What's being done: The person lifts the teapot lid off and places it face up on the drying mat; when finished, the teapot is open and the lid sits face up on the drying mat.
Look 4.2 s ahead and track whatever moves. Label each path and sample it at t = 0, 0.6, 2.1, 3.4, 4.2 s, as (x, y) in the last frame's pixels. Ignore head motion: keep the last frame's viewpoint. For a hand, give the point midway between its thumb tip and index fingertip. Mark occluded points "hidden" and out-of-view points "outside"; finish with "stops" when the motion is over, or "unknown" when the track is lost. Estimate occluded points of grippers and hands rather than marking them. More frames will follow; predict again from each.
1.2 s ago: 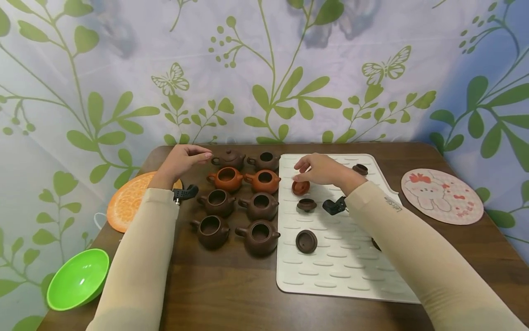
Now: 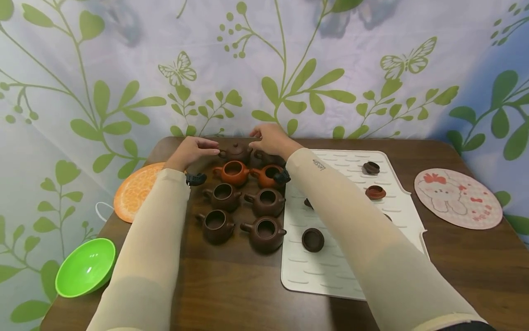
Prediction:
dark brown teapot lid: (236, 149) (232, 149) (247, 141) (298, 136) hidden
right hand: (253, 141) (237, 146) (251, 136) (297, 136) unknown

